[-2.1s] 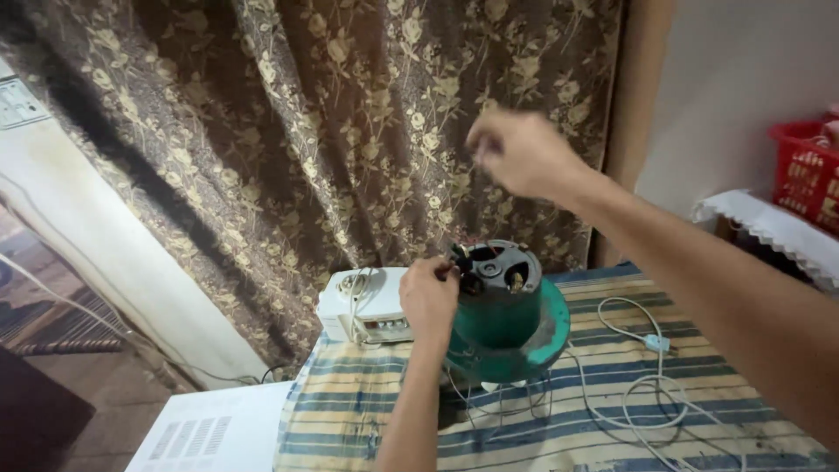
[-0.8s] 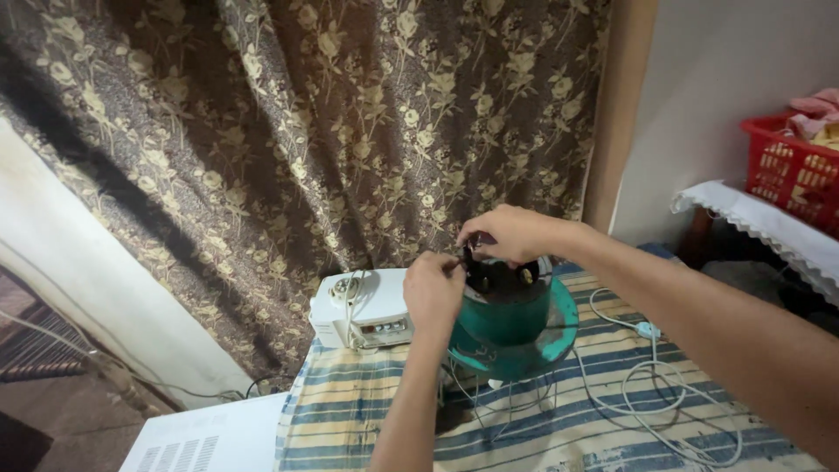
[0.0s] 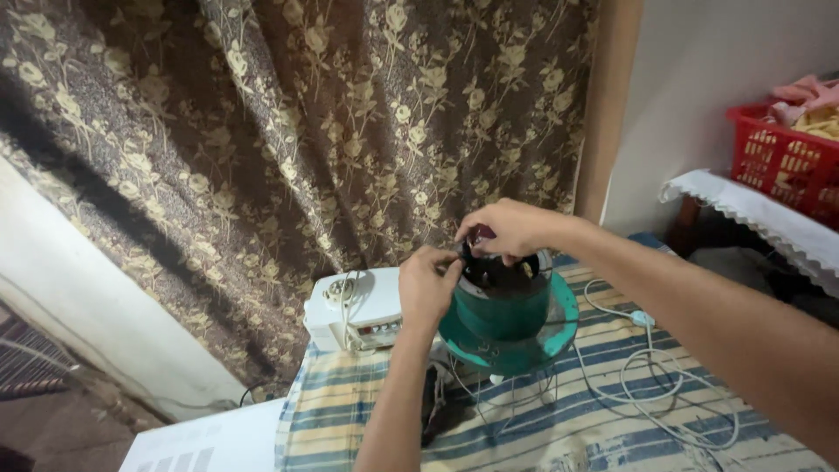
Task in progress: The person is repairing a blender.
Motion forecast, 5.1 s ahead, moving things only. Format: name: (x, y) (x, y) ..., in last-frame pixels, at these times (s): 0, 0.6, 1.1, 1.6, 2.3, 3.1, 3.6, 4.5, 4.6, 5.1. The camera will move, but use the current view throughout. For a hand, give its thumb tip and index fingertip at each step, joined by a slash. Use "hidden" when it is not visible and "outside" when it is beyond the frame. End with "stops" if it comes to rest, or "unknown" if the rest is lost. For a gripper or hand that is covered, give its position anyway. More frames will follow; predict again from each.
red-handled screwdriver: (498, 244) (517, 198) (475, 158) (463, 168) (460, 174) (456, 175) (441, 176) (449, 174) stops
left hand: (460, 263)/(454, 256) (457, 256)/(459, 248) (472, 244)/(473, 233) (472, 245)/(468, 231) (473, 263)/(465, 249) (469, 260)/(461, 249) stops
right hand: (477, 255)/(461, 241) (464, 189)/(467, 186) (449, 78)/(460, 102) (428, 101)/(442, 118) (424, 116)/(460, 106) (424, 113)/(451, 109) (413, 124)/(416, 118) (434, 113)/(425, 101) (425, 121)/(422, 104) (416, 133)/(427, 104)

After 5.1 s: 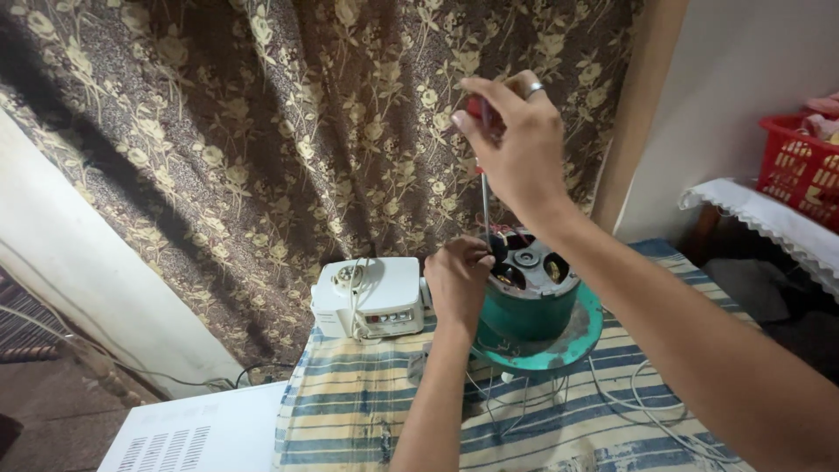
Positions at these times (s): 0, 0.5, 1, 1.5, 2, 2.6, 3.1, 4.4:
red-handled screwdriver: (482, 170) (488, 172) (491, 171) (508, 156) (554, 162) (521, 238) (526, 243) (523, 247)
right hand: (454, 121)/(469, 90) (458, 124)/(470, 92) (480, 108)/(487, 83) (513, 103)/(519, 70) (542, 138)/(537, 139) (505, 247)/(502, 225) (499, 250)/(507, 224) (502, 261)/(510, 239)

